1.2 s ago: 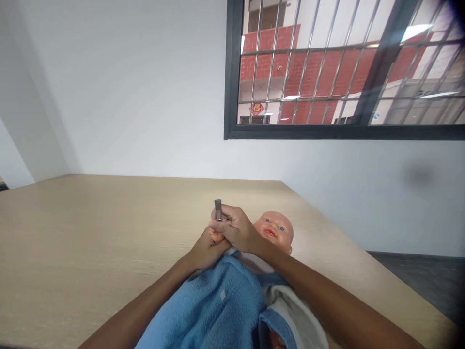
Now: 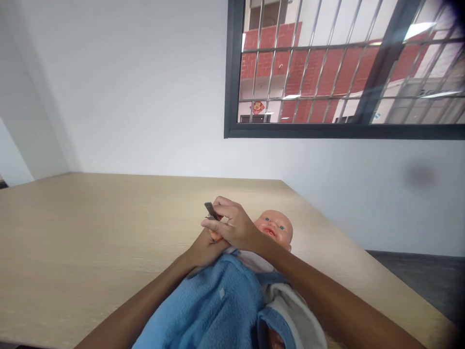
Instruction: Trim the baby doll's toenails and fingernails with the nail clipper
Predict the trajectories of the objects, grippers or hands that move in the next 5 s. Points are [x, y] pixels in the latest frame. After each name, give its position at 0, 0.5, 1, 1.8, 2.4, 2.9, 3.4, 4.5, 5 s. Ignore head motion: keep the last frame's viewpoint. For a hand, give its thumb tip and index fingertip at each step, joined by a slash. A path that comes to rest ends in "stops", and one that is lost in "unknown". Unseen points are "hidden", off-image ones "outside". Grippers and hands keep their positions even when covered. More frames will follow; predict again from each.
metal nail clipper: [212, 211] [212, 211] [212, 211] [226, 199] [218, 200] [224, 194] [227, 193] [226, 191] [220, 199]
baby doll in blue and white clothes: [241, 288] [241, 289] [240, 289] [240, 289] [238, 286] [238, 284] [238, 282] [247, 252] [239, 277]
left hand: [233, 237]/[236, 231] [230, 240]/[233, 238] [231, 240]/[235, 240] [236, 238]/[235, 236] [236, 237]/[236, 237] [235, 234]/[234, 243] [240, 225]/[234, 237] [225, 230]/[234, 236] [224, 224]/[231, 233]
right hand: [202, 221]/[218, 228] [200, 223]/[212, 228] [202, 220]/[217, 228] [219, 206]/[216, 204] [214, 211]/[213, 196] [226, 199]/[221, 189] [227, 188]/[222, 186] [224, 198]/[223, 187] [220, 211]/[220, 196]

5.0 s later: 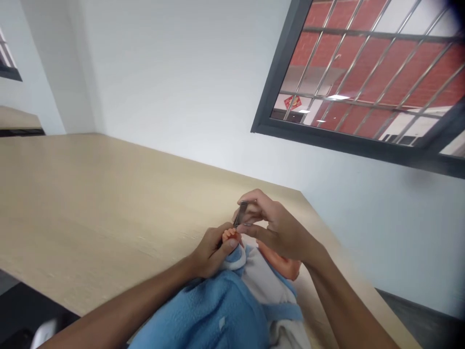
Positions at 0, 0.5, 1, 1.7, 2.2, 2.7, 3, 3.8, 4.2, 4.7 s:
metal nail clipper: [240, 214] [245, 224] [242, 223] [242, 225] [237, 224] [234, 223] [230, 224] [249, 225] stops
baby doll in blue and white clothes: [242, 304] [238, 315] [238, 312] [239, 311] [239, 316] stops
left hand: [237, 238]/[241, 247] [239, 246]/[240, 248] stops
right hand: [238, 229]/[241, 210] [242, 240]/[249, 219] [240, 233]/[246, 225] [241, 235]/[246, 229] [232, 238]/[235, 226] [230, 235]/[225, 219] [228, 234]/[220, 221] [241, 232]/[256, 229] [242, 237]/[257, 229] [242, 235]/[253, 234]

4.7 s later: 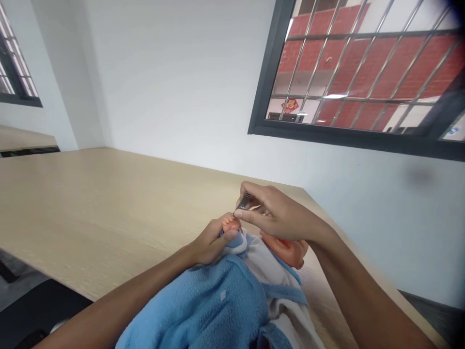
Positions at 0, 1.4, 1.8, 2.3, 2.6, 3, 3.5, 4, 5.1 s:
metal nail clipper: [243, 204] [236, 228] [236, 230] [235, 229] [232, 234] [234, 232] [237, 224] [238, 226] [239, 221]
right hand: [236, 211]/[247, 211] [241, 230]/[245, 234] [241, 230]/[246, 232] [243, 229]/[243, 232] [242, 232]/[242, 234] [244, 229]/[242, 233] [247, 224]/[243, 229] [248, 228]/[242, 229] [247, 223]/[238, 225]

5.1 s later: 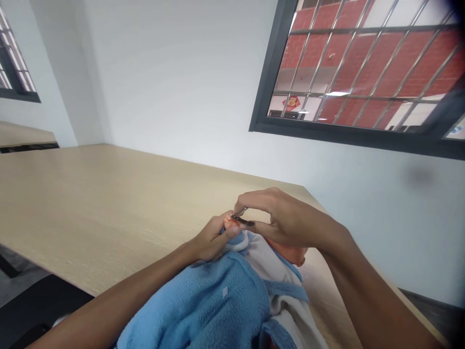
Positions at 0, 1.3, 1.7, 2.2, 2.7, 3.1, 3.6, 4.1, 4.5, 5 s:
metal nail clipper: [241, 218] [237, 214] [236, 219] [235, 225] stops
right hand: [249, 221]/[240, 222] [245, 222]/[237, 217] [246, 224]/[240, 223] [245, 225]/[247, 229] [247, 224]/[245, 227] [248, 222]/[246, 230] [246, 224]/[246, 229] [245, 222]/[246, 224] [246, 224]/[246, 228] [247, 226]/[246, 228]

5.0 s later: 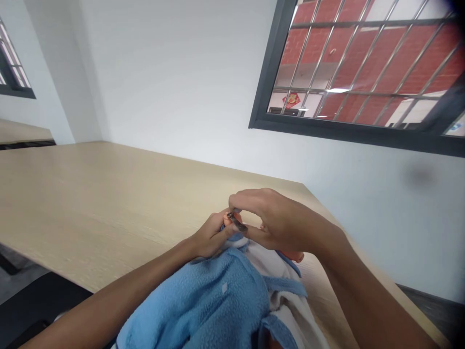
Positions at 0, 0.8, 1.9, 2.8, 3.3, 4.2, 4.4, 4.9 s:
left hand: [239, 222]/[238, 227] [235, 224]/[228, 233] [236, 225]/[230, 233] [236, 224]/[236, 228] stops

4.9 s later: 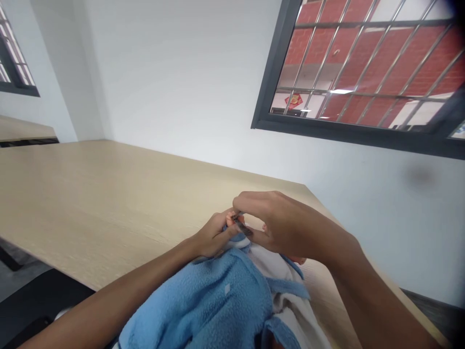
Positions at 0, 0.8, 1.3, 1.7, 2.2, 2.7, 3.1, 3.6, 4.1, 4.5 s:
right hand: [249, 224]/[251, 227] [247, 230]/[233, 225] [246, 230]/[232, 229] [244, 230]/[233, 227] [244, 231]/[234, 229] [246, 230]/[235, 231] [248, 230]/[234, 230] [244, 231]/[234, 228] [241, 231]/[236, 229] [242, 227]/[237, 221]

